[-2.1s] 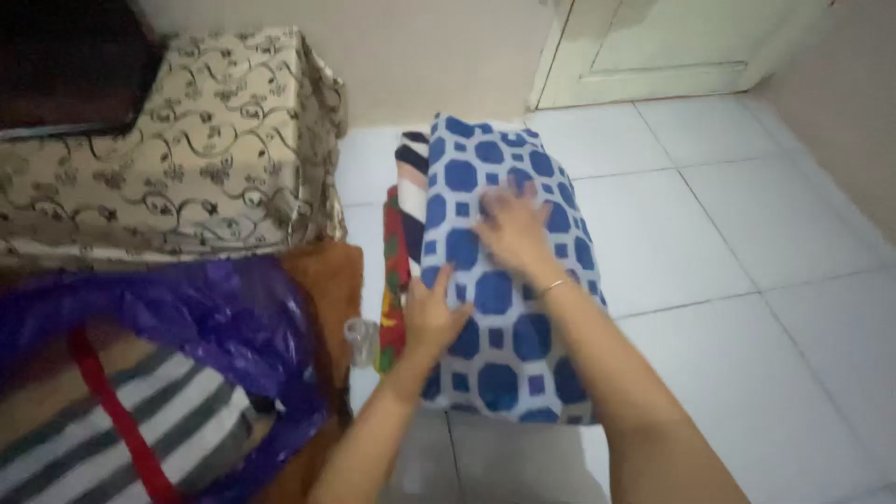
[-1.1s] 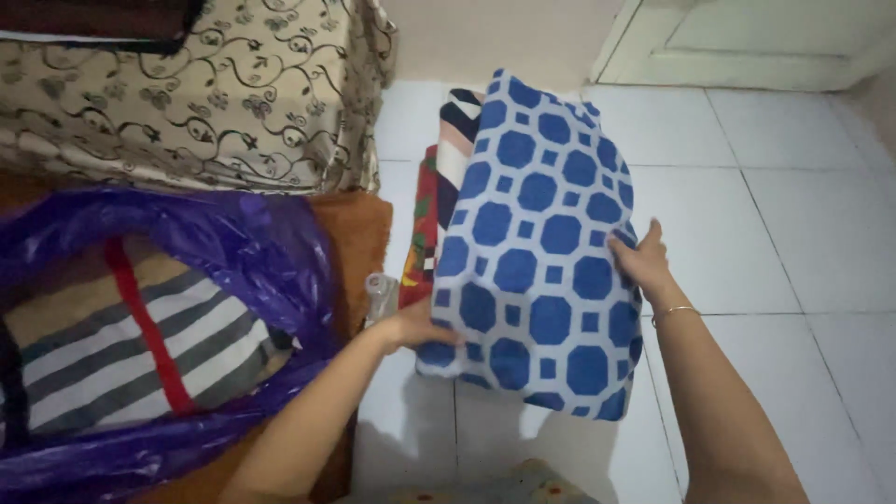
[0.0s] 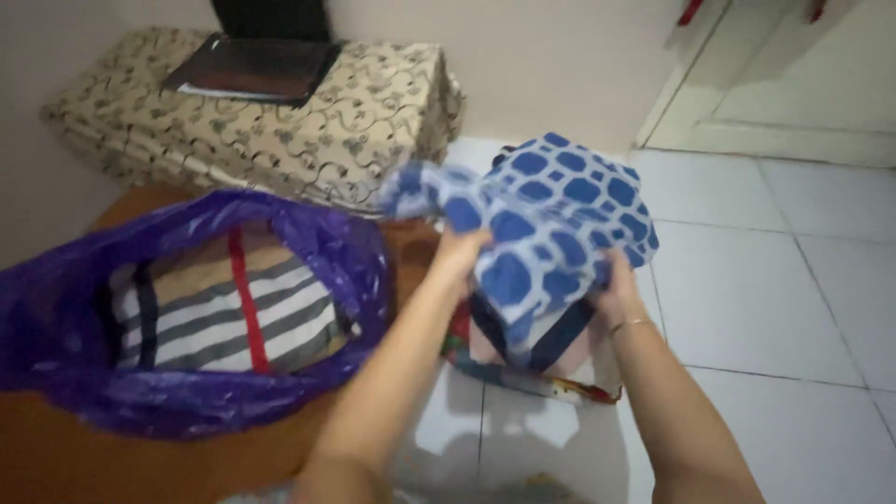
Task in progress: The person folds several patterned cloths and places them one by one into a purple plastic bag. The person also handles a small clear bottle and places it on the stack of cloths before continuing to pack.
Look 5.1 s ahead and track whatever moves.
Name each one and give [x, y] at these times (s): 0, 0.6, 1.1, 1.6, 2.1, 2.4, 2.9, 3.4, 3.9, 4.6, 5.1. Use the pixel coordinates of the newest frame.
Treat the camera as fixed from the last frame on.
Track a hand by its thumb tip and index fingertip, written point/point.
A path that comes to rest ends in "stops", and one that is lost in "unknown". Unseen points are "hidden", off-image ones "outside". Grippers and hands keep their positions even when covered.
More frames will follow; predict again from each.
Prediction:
blue and white octagon-patterned cloth: [549, 227] [262, 260] [156, 360] [234, 334] [188, 347] [199, 349] [231, 343] [210, 351] [233, 357] [215, 355] [209, 357]
purple plastic bag: [210, 311] [210, 311] [210, 311] [210, 311] [202, 372] [224, 369] [226, 355] [239, 364] [216, 346] [232, 348] [233, 352]
left hand: [495, 236]/[488, 208] [119, 312]/[146, 308] outside [113, 361]/[68, 352] [265, 339]/[240, 313] [276, 353]/[249, 332] [365, 353]/[361, 345] [355, 328]/[342, 270] [383, 309]/[372, 275] [359, 360]/[363, 319] [175, 355]/[134, 346]
right hand: [606, 239]/[595, 230] [473, 165]/[452, 140] [250, 340]/[255, 298] [356, 362]/[362, 350] [346, 340]/[347, 305] [371, 300]/[374, 294] [375, 294]/[377, 295] [384, 302]/[393, 286] [357, 285]/[366, 285] [370, 287]/[377, 286] [333, 304]/[326, 290]

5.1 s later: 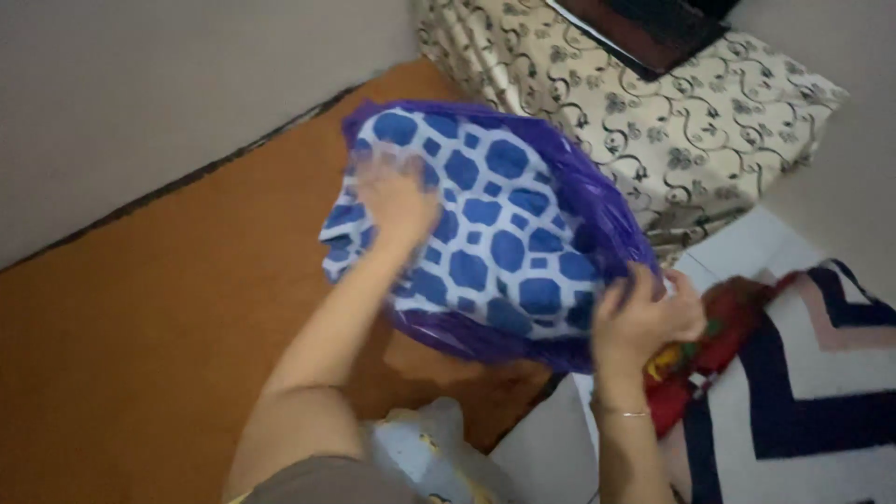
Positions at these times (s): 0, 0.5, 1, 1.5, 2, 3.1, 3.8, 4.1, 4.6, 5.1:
blue and white octagon-patterned cloth: [469, 224] [451, 204] [465, 205] [450, 226] [453, 234] [451, 234] [468, 240] [454, 144] [461, 218] [443, 214]
purple plastic bag: [497, 241] [459, 223] [457, 231] [426, 224] [446, 236] [427, 246] [467, 248] [415, 147] [414, 207] [404, 202]
left hand: [435, 192]/[413, 158] [369, 193]/[367, 176] [345, 163]/[334, 161] [266, 148]/[238, 134] [426, 202]/[405, 143] [309, 93]/[311, 94] [333, 179]/[328, 155] [229, 40]/[246, 15] [372, 168]/[294, 138] [524, 254]/[527, 232]
right hand: [622, 279]/[637, 266] [409, 236]/[436, 199] [461, 217]/[480, 188] [389, 271]/[375, 254] [515, 201]/[550, 140] [349, 246]/[335, 202] [638, 288]/[637, 284] [698, 111]/[699, 106] [646, 203]/[663, 200] [651, 219]/[674, 214]

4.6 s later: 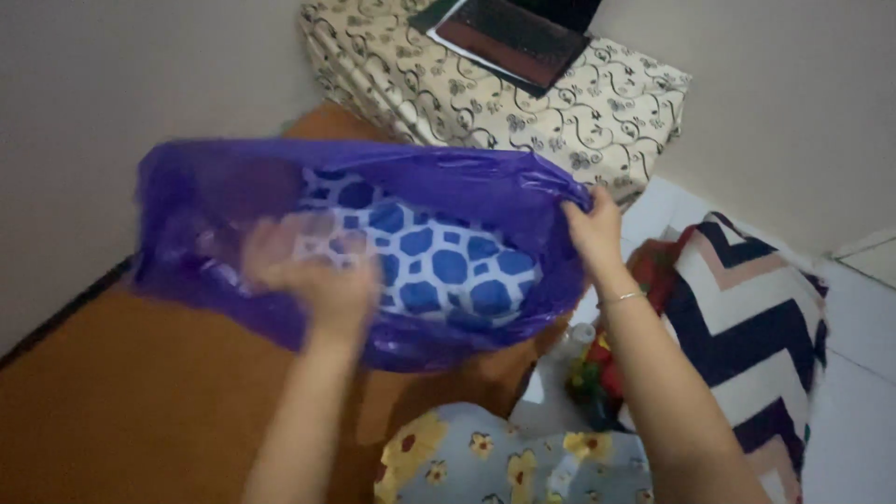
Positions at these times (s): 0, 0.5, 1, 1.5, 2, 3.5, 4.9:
blue and white octagon-patterned cloth: [417, 252] [402, 251] [404, 262] [383, 283] [398, 278] [418, 270] [456, 257]
purple plastic bag: [371, 252] [372, 251] [372, 264] [349, 272] [358, 279] [552, 256] [552, 256]
small clear bottle: [577, 343] [577, 343] [577, 343] [577, 343] [577, 343] [577, 343] [648, 289]
left hand: [338, 235]/[266, 229] [480, 268]/[476, 248] [495, 249]/[492, 241] [505, 266]/[493, 255] [497, 208]/[479, 185] [473, 290]/[463, 227] [665, 296]/[641, 253]
right hand: [566, 203]/[577, 197] [574, 215]/[589, 207] [585, 209]/[597, 202] [585, 203]/[604, 191] [605, 197]/[620, 188] [489, 337]/[480, 290] [784, 361]/[790, 341]

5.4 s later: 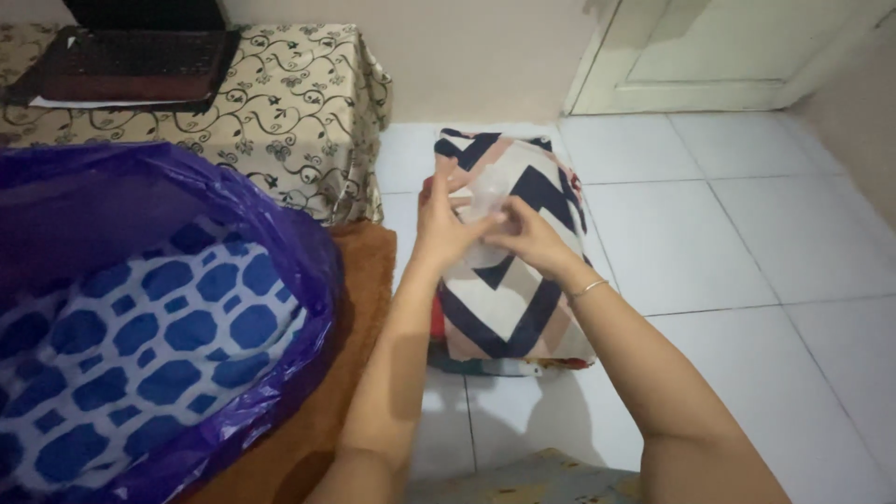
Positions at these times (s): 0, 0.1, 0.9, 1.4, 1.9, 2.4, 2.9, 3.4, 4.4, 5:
navy, white and pink chevron cloth: [511, 252] [511, 252] [511, 252] [511, 252] [511, 252] [511, 252] [511, 252] [511, 252] [491, 232] [479, 282]
small clear bottle: [483, 207] [492, 203] [534, 218] [530, 219] [443, 252] [381, 293] [365, 314] [382, 328] [376, 318] [376, 318]
left hand: [497, 219]/[447, 161] [496, 229]/[457, 178] [501, 226]/[519, 192] [506, 217]/[518, 190] [439, 279]/[421, 256] [382, 328]/[360, 302] [380, 341]/[353, 331] [392, 341]/[366, 334] [484, 318]/[444, 280] [443, 385]/[433, 371]
right hand: [483, 247]/[483, 213] [495, 226]/[504, 200] [581, 195]/[537, 193] [564, 210]/[532, 205] [523, 208]/[511, 220] [520, 241]/[530, 212] [562, 312]/[583, 306] [490, 361]/[468, 321] [474, 291]/[477, 260] [447, 262]/[439, 238]

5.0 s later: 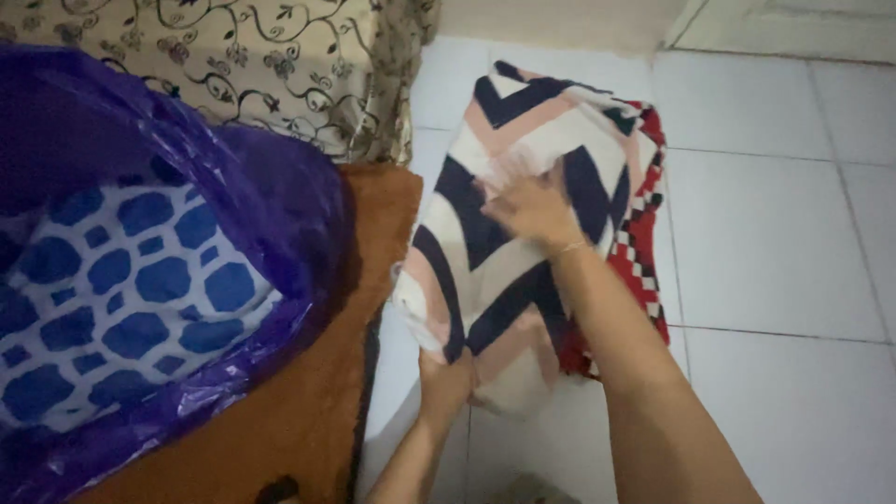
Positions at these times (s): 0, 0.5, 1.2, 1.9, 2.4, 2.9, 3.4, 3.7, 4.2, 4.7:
navy, white and pink chevron cloth: [521, 235] [523, 188] [69, 211] [108, 262] [53, 274] [88, 268] [140, 272] [142, 264] [130, 275] [166, 320]
purple plastic bag: [157, 266] [157, 266] [157, 266] [157, 266] [157, 266] outside outside outside [132, 334] [132, 334]
left hand: [466, 350]/[457, 331] [460, 270]/[450, 230] outside outside [219, 316]/[163, 224] [259, 247]/[255, 208] [268, 195]/[231, 166] [263, 187]/[241, 174] [187, 265]/[108, 242] [154, 259]/[149, 262]
right hand: [487, 210]/[481, 179] [588, 136]/[604, 122] [208, 168]/[198, 75] [177, 323]/[189, 290] [232, 242]/[221, 229] [228, 218]/[235, 204] [255, 191]/[256, 184] [266, 179]/[263, 169] [210, 270]/[164, 242] [345, 234]/[345, 249]

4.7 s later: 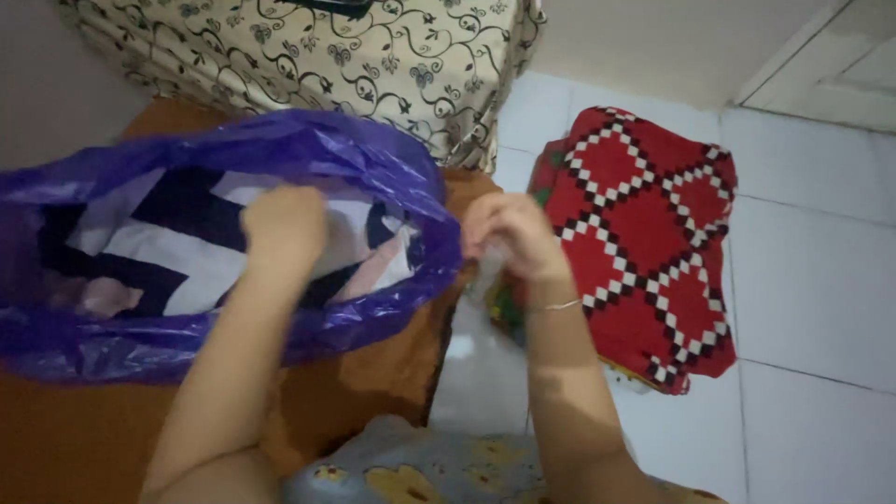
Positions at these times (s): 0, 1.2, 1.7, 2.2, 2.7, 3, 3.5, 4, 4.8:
small clear bottle: [486, 273] [585, 260] [593, 259] [557, 235] [574, 250] [618, 254] [637, 221] [544, 219] [514, 261]
left hand: [316, 215]/[307, 217] [573, 265]/[595, 245] [570, 287]/[585, 248] [551, 267]/[551, 229] [559, 278]/[560, 238] [603, 261]/[634, 237] [618, 235]/[639, 200] [548, 242]/[542, 202] [524, 273]/[509, 254]
right hand: [484, 226]/[479, 239] [623, 261]/[596, 250] [655, 229]/[630, 225] [535, 315]/[543, 278] [605, 279]/[634, 285] [704, 266]/[655, 244] [708, 213]/[676, 201] [636, 176]/[650, 150] [650, 300]/[661, 269]

